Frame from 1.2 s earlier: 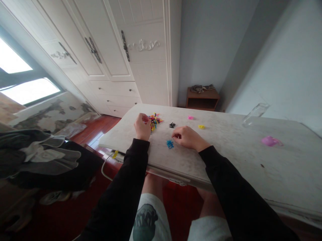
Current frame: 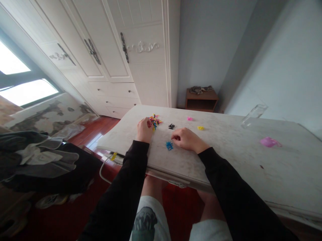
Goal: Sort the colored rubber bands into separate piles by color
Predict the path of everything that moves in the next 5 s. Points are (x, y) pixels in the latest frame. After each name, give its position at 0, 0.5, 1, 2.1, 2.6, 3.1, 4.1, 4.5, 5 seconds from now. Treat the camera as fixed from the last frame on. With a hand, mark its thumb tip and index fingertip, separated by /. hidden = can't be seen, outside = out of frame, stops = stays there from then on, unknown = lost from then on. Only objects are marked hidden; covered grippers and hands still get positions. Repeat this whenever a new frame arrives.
yellow rubber band: hidden hidden hidden (167, 129) (194, 120) (202, 126) hidden hidden hidden
red rubber band: hidden hidden hidden hidden hidden hidden (169, 131) (167, 132) (188, 131)
left hand: (151, 127)/(151, 126) (149, 126)/(151, 125) (149, 122)/(149, 122) (168, 129)/(164, 122) (167, 129)/(162, 121) (167, 128)/(163, 124) (170, 131)/(164, 128) (169, 131)/(165, 128) (167, 129)/(164, 129)
right hand: (175, 140)/(173, 142) (175, 141)/(172, 143) (175, 141)/(173, 143) (173, 138)/(167, 133) (195, 119)/(193, 122) (202, 122)/(203, 128) (174, 140)/(170, 137) (170, 140)/(166, 136) (189, 131)/(189, 132)

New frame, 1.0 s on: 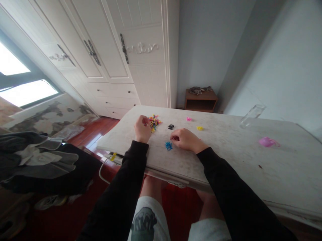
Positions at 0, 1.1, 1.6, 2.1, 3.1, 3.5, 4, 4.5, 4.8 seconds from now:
yellow rubber band: hidden (166, 129) (193, 121) (201, 126) hidden hidden hidden hidden hidden
red rubber band: hidden hidden hidden hidden (168, 131) (167, 132) (187, 131) (194, 137) (196, 142)
left hand: (149, 123)/(148, 122) (167, 130)/(163, 122) (166, 129)/(161, 121) (166, 129)/(162, 124) (169, 131)/(164, 128) (168, 131)/(164, 128) (166, 129)/(164, 129) stops
right hand: (174, 141)/(172, 143) (172, 138)/(166, 134) (194, 119)/(193, 122) (201, 122)/(202, 128) (173, 140)/(169, 137) (169, 140)/(165, 136) (188, 131)/(188, 132) (195, 136)/(194, 136) (196, 142)/(197, 142)

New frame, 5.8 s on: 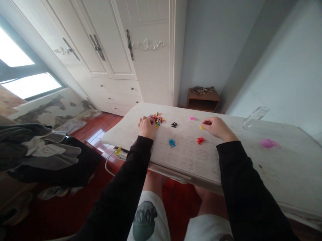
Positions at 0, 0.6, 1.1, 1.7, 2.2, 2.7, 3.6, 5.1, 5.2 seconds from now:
left hand: (153, 123)/(155, 123) (151, 120)/(153, 122) (151, 119)/(152, 118) (166, 113)/(164, 113) (187, 115)/(186, 115) (185, 118)/(183, 118) (176, 122)/(177, 122) (188, 122)/(189, 123) (188, 122)/(187, 123)
right hand: (202, 125)/(202, 128) (201, 125)/(201, 128) (201, 126)/(201, 129) (197, 126)/(197, 129) (188, 125)/(185, 119) (185, 127)/(182, 122) (193, 120)/(191, 121) (190, 123)/(190, 123) (190, 123)/(190, 123)

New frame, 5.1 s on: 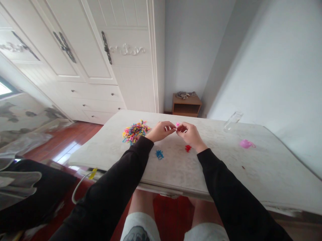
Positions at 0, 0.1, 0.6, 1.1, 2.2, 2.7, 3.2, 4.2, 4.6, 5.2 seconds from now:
pink rubber band: (177, 130) (177, 130) (183, 126) (182, 122) hidden hidden hidden hidden hidden hidden
left hand: (175, 130)/(176, 130) (175, 129)/(174, 131) (171, 129)/(172, 131) (171, 128)/(172, 130) (169, 122)/(174, 120) unknown
right hand: (177, 131)/(177, 131) (177, 131)/(177, 130) (185, 126)/(185, 126) (185, 121)/(183, 121) unknown

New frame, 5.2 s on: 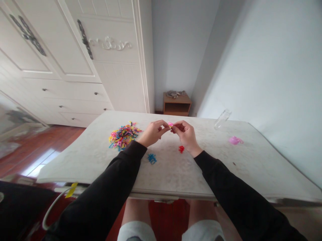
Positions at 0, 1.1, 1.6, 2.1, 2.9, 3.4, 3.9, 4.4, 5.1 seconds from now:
yellow rubber band: (171, 128) (170, 129) (170, 128) (170, 128) (173, 126) (168, 128) (173, 126) (178, 126) (186, 133)
black rubber band: (171, 130) (171, 130) (171, 132) (170, 130) (163, 122) (167, 128) (154, 130) (154, 132) hidden
left hand: (171, 128)/(167, 131) (169, 133)/(168, 128) (168, 131)/(172, 127) (169, 128)/(169, 130) (161, 123)/(161, 124) (168, 129)/(167, 130) (152, 130)/(154, 129) (152, 130)/(153, 130) (152, 127)/(154, 127)
right hand: (171, 126)/(173, 126) (171, 127)/(173, 126) (170, 127)/(173, 125) (170, 129)/(172, 126) (173, 127)/(174, 127) (168, 130)/(167, 128) (174, 125)/(176, 127) (178, 123)/(181, 124) (188, 132)/(188, 133)

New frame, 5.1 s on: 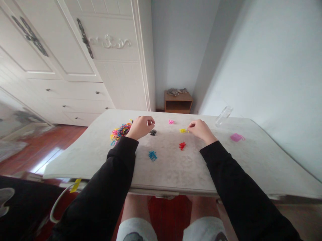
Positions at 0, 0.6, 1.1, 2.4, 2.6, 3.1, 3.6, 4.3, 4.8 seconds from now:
yellow rubber band: hidden hidden hidden hidden hidden (108, 141) (155, 123) (170, 125) (171, 128)
left hand: (153, 125)/(154, 125) (148, 118)/(149, 118) (132, 126)/(130, 127) (122, 130)/(121, 129) (115, 132)/(114, 129) (108, 141)/(108, 141) (154, 122)/(153, 122) (169, 126)/(167, 125) (170, 128)/(170, 127)
right hand: (189, 130)/(189, 131) (188, 129)/(187, 131) (188, 125)/(188, 129) (187, 126)/(188, 129) (187, 126)/(187, 129) (186, 126)/(187, 129) (186, 122)/(186, 126) (175, 127)/(175, 127) (174, 128)/(173, 130)

